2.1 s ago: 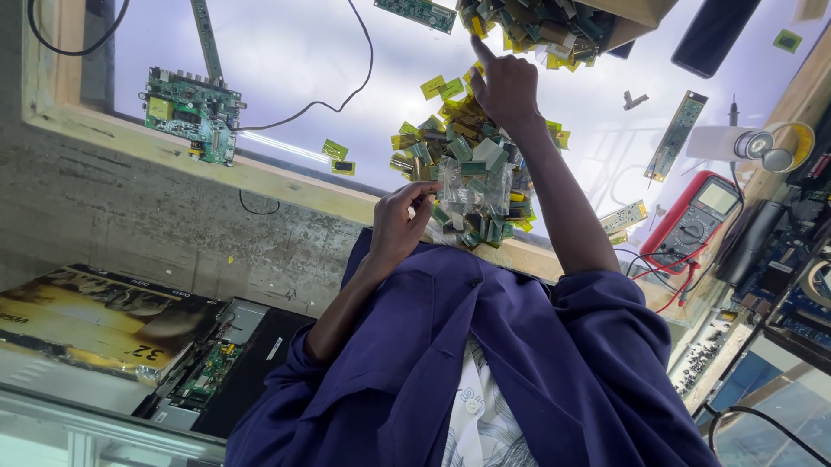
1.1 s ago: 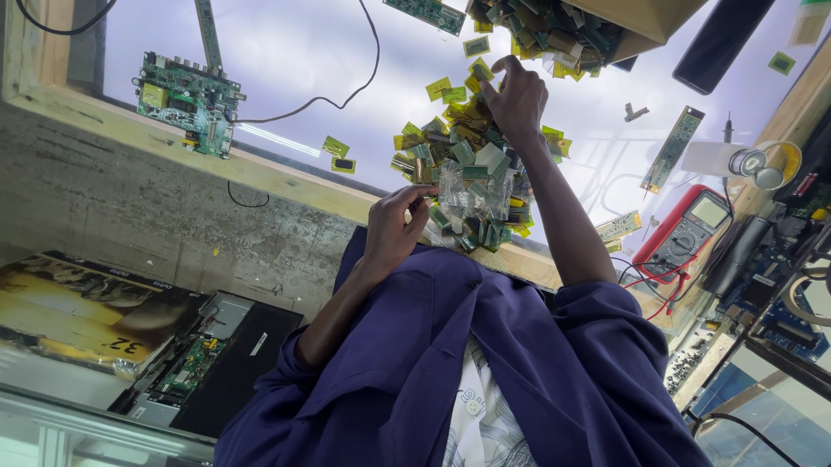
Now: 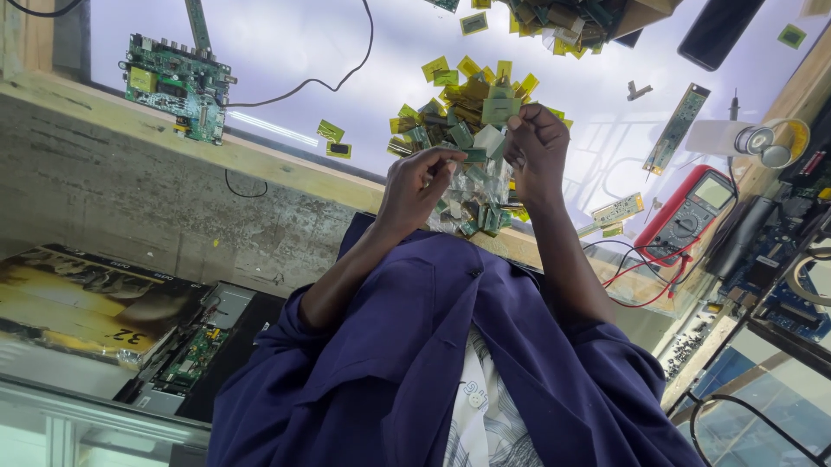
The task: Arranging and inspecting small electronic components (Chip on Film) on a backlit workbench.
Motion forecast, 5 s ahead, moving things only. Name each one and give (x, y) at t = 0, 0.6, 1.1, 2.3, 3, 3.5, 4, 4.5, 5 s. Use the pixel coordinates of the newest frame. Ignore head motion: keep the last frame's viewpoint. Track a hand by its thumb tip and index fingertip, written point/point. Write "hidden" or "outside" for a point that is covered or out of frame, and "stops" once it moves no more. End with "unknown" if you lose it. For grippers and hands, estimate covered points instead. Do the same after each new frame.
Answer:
yellow-green chip-on-film piece: (501, 106) (514, 131) (484, 128) hidden hidden hidden hidden hidden hidden
yellow-green chip-on-film piece: hidden hidden hidden hidden (511, 24) (518, 34) (517, 43) (512, 49) (520, 126)
left hand: (447, 167)/(462, 157) (478, 147)/(482, 154) (465, 152)/(463, 136) (441, 199)/(446, 177) (441, 202)/(446, 178) (440, 202)/(445, 179) (444, 202)/(447, 180) (441, 202)/(445, 179) (465, 193)/(478, 186)
right hand: (511, 118)/(512, 126) (534, 145)/(533, 147) (495, 139)/(497, 125) (476, 84)/(476, 59) (484, 61)/(505, 31) (496, 73)/(517, 44) (499, 76)/(515, 52) (500, 57)/(516, 54) (521, 137)/(530, 142)

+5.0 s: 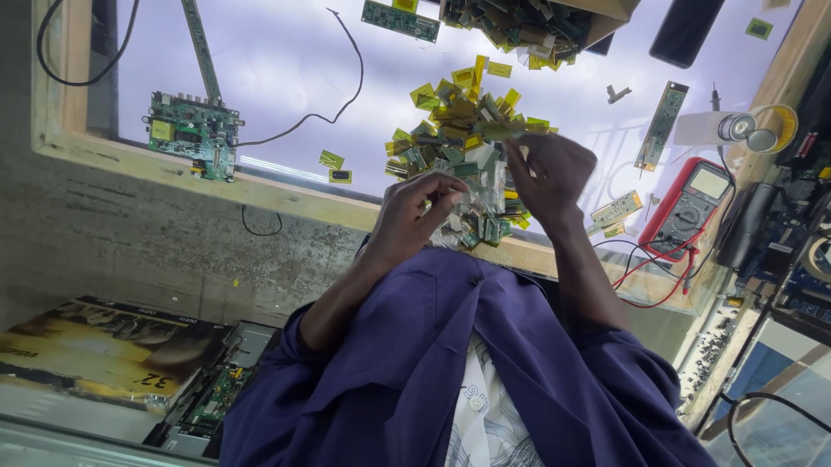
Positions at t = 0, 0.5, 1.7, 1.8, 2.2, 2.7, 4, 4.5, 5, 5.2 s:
yellow-green chip-on-film piece: (501, 130) (508, 241) (505, 227) (505, 227) (503, 216) (500, 166) hidden hidden hidden hidden
small clear plastic bag: hidden hidden hidden hidden hidden hidden (557, 41) (523, 83) (461, 172) (464, 178)
left hand: (455, 194)/(467, 187) (491, 248)/(488, 249) (490, 235)/(492, 230) (489, 236)/(489, 235) (486, 228)/(486, 228) (458, 219)/(468, 207) (445, 222)/(455, 218) (435, 219)/(449, 211) (439, 185)/(437, 162) (440, 180)/(443, 168)
right hand: (503, 140)/(513, 143) (532, 238)/(530, 250) (521, 217)/(520, 222) (529, 217)/(520, 216) (511, 227)/(511, 233) (509, 178)/(513, 180) (584, 55)/(587, 62) (560, 107)/(567, 114) (495, 177)/(501, 183) (497, 181)/(506, 192)

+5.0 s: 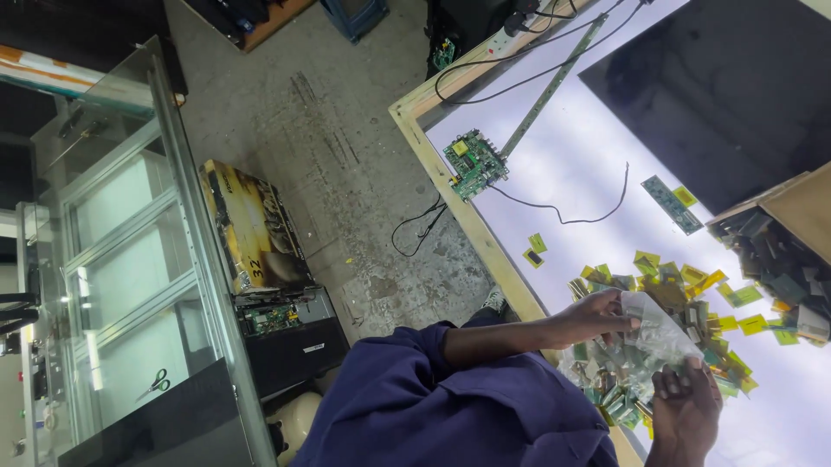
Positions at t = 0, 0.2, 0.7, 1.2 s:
small clear plastic bag: (660, 332) (659, 338) (671, 346) (653, 328)
left hand: (637, 324)/(640, 309) (639, 321)/(643, 317) (654, 327)/(647, 327) (629, 316)/(630, 306)
right hand: (687, 362)/(689, 371) (688, 367)/(689, 382) (718, 384)/(708, 388) (704, 356)/(692, 369)

